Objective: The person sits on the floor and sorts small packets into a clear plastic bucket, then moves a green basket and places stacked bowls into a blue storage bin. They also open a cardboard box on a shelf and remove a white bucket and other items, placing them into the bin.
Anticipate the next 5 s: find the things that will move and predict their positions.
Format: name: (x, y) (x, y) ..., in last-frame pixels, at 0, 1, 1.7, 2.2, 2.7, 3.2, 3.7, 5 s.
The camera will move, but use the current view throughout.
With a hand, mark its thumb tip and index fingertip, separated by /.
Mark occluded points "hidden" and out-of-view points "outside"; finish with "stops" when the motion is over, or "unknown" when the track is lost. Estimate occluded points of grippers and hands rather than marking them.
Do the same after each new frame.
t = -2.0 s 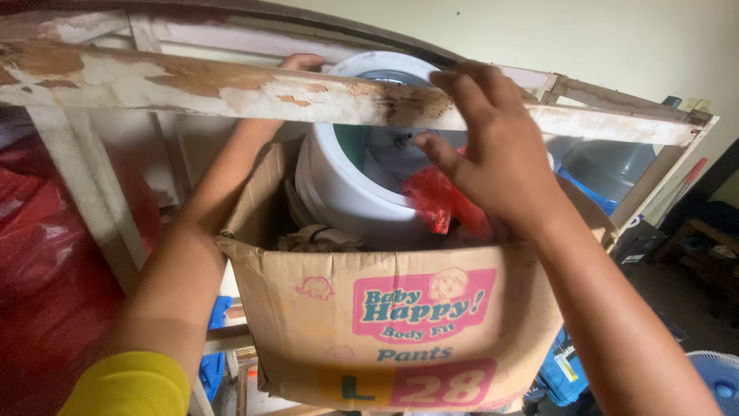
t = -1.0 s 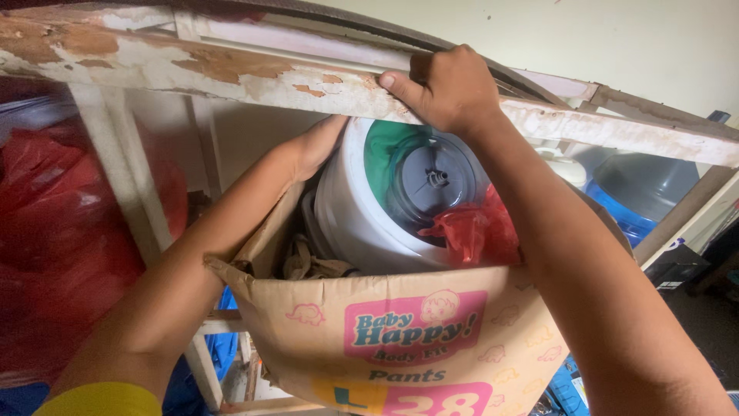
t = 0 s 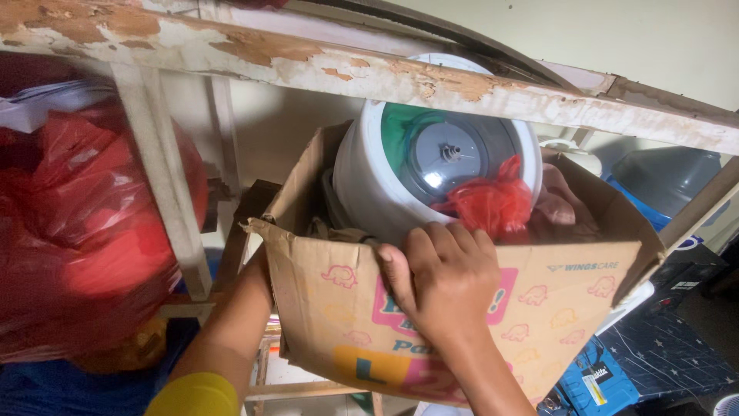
cardboard diaper box: (445, 295) (452, 277) (486, 312) (495, 357) (495, 359) (502, 346) (516, 349) (482, 324)
white bucket-like cylinder: (433, 162) (433, 162) (433, 162) (433, 162) (433, 162) (433, 162) (433, 162) (446, 195)
left hand: (333, 168)/(352, 170) (312, 263)/(334, 267) (479, 265)/(447, 192) (518, 319)/(468, 317) (510, 331)/(463, 332) (474, 271)/(433, 274) (440, 237)/(435, 234) (489, 256)/(458, 259)
right hand: (380, 238)/(413, 251) (584, 145)/(586, 194) (613, 158)/(591, 186) (662, 281)/(648, 307) (649, 285)/(637, 313) (678, 301)/(654, 329) (687, 369)/(654, 386) (567, 162)/(582, 173)

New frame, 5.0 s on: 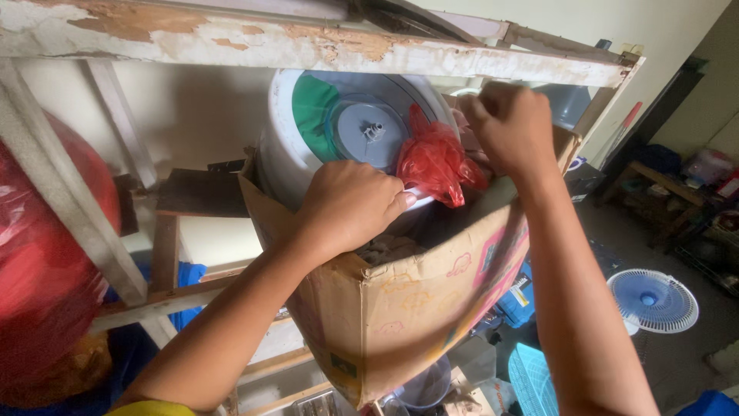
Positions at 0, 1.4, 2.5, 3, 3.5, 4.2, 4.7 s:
cardboard diaper box: (410, 266) (410, 266) (407, 276) (440, 290) (421, 278) (406, 269) (379, 266)
white bucket-like cylinder: (352, 144) (355, 159) (325, 152) stops
left hand: (408, 200)/(383, 209) (369, 40)/(331, 37) (380, 85)/(334, 55) (396, 56)/(360, 29) (365, 55)/(351, 30) (288, 346)/(283, 334) (223, 271)/(226, 283)
right hand: (465, 107)/(480, 115) (431, 117)/(438, 116) (568, 109)/(541, 154) (569, 164)/(539, 204) (585, 164)/(540, 188) (527, 232)/(491, 217) (523, 228)/(492, 214)

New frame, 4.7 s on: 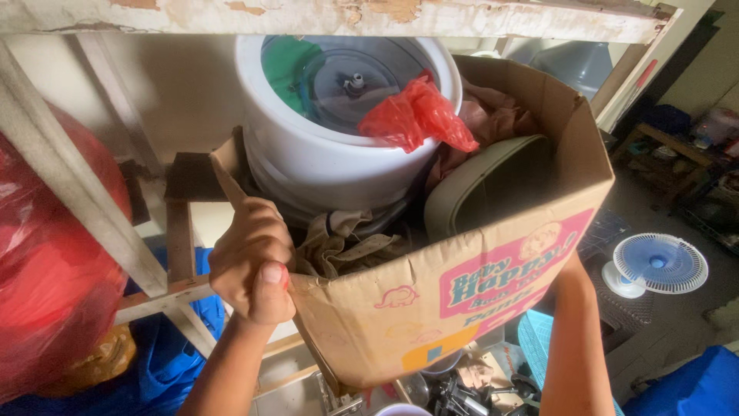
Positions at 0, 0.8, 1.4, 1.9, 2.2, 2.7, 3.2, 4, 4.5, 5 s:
cardboard diaper box: (427, 248) (442, 273) (432, 274) (435, 268) (437, 265) (445, 258) (441, 258) (442, 260) (483, 253) (482, 268)
white bucket-like cylinder: (346, 121) (346, 121) (346, 121) (346, 121) (346, 121) (346, 121) (346, 121) (340, 132) (338, 185) (348, 183)
left hand: (286, 264)/(281, 275) (357, 398)/(330, 396) (375, 394)/(345, 400) (372, 378)/(350, 381) (356, 373)/(342, 362) (358, 320)/(328, 321) (334, 340)/(325, 338) (372, 355)/(343, 341) (375, 351)/(350, 343) (382, 367)/(361, 359)
right hand: (574, 203)/(534, 188) (568, 236)/(533, 219) (590, 227)/(555, 212) (507, 127)/(516, 108) (499, 117)/(502, 119) (500, 120)/(503, 121) (502, 114)/(506, 118) (429, 122)/(445, 76) (429, 209)/(466, 160) (491, 182)/(496, 151)

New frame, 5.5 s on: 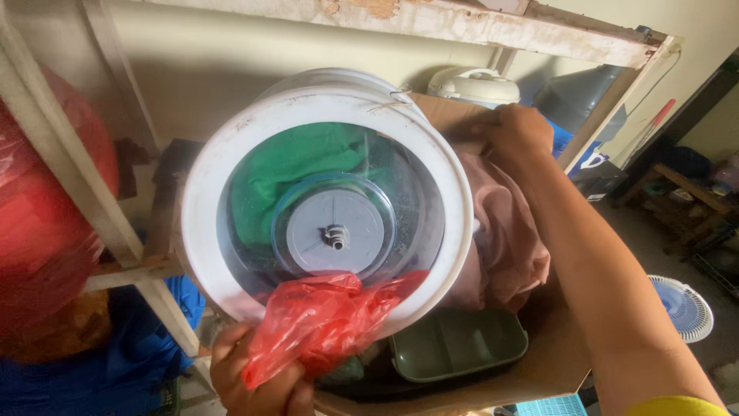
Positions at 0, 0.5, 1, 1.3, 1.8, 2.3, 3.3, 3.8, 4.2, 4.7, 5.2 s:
cardboard diaper box: (450, 283) (441, 290) (411, 262) (411, 286) (411, 393) outside outside outside outside outside outside
white bucket-like cylinder: (327, 202) (327, 202) (327, 202) (327, 202) (327, 202) (327, 202) (327, 202) (327, 202) (327, 202) (327, 202) outside
left hand: (308, 382)/(294, 354) (272, 320)/(225, 264) (312, 389)/(311, 344) (323, 401)/(317, 347) outside/(311, 352) outside/(288, 404) (183, 408)/(206, 381) outside/(246, 396) outside outside/(297, 407) outside
right hand: (476, 132)/(492, 128) (468, 114)/(495, 111) (491, 165)/(519, 164) (510, 204)/(531, 202) (527, 304)/(539, 307) outside outside outside outside outside outside

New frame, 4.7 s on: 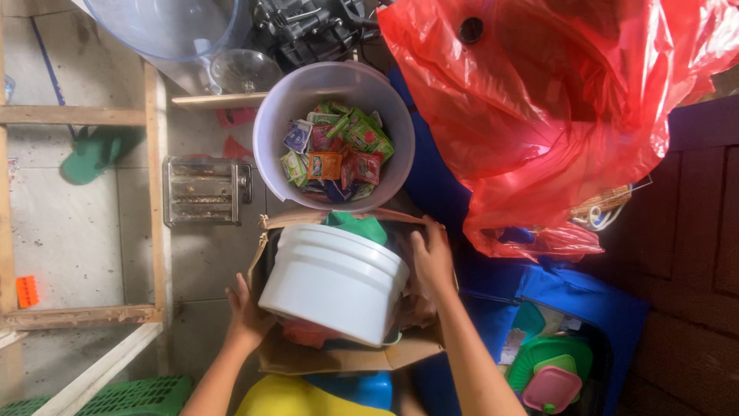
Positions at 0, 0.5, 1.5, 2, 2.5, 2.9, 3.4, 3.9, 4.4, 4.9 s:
cardboard diaper box: (352, 295) (413, 317) stops
white bucket-like cylinder: (335, 283) (353, 305) (488, 301) (521, 342) (509, 353) (525, 356) (562, 371) (536, 362) (661, 207) (724, 225)
clear blue water filter container: hidden hidden (364, 258) (370, 285) (361, 368) (369, 359) (384, 309) (374, 277) (555, 221) outside
left hand: (274, 312)/(241, 270) (287, 314)/(288, 279) (350, 266)/(352, 229) (385, 248)/(370, 223) (373, 351)/(351, 349) (329, 295)/(317, 318) (293, 280)/(309, 290) (315, 312)/(316, 337) (458, 205)/(465, 240) outside
right hand: (415, 238)/(428, 219) (419, 290)/(425, 262) (545, 372)/(548, 358) outside/(596, 408) outside outside outside outside (693, 291)/(659, 290) outside

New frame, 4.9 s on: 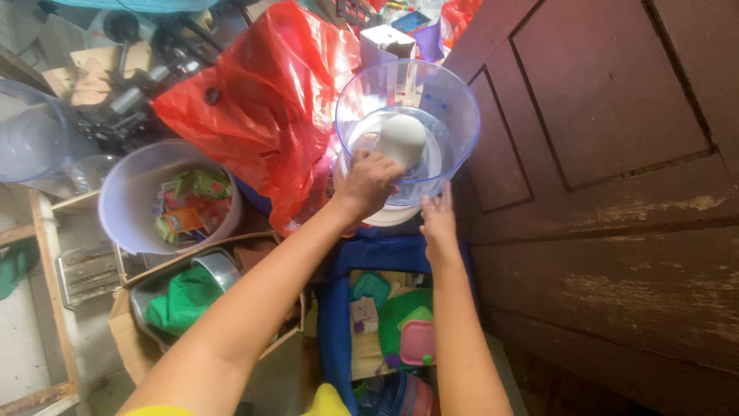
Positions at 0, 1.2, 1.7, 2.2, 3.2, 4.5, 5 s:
clear blue water filter container: (406, 129) (449, 136) stops
green cloth bag: (185, 300) (204, 304) (221, 313) (237, 328) (349, 334) (184, 389) (160, 396)
clear plastic strainer bowl: (199, 283) (199, 283) (222, 303) (346, 295) (455, 313) stops
left hand: (393, 189)/(395, 179) (219, 334)/(203, 313) (248, 320)/(221, 312) (223, 343)/(222, 333) (327, 337)/(325, 332) (201, 362)/(201, 340) (170, 375)/(197, 354)
right hand: (423, 197)/(445, 185) (288, 299)/(300, 283) (269, 319)/(285, 283) (373, 326)/(383, 309) (414, 371)/(428, 340) (294, 408)/(298, 338) (253, 367)/(260, 343)

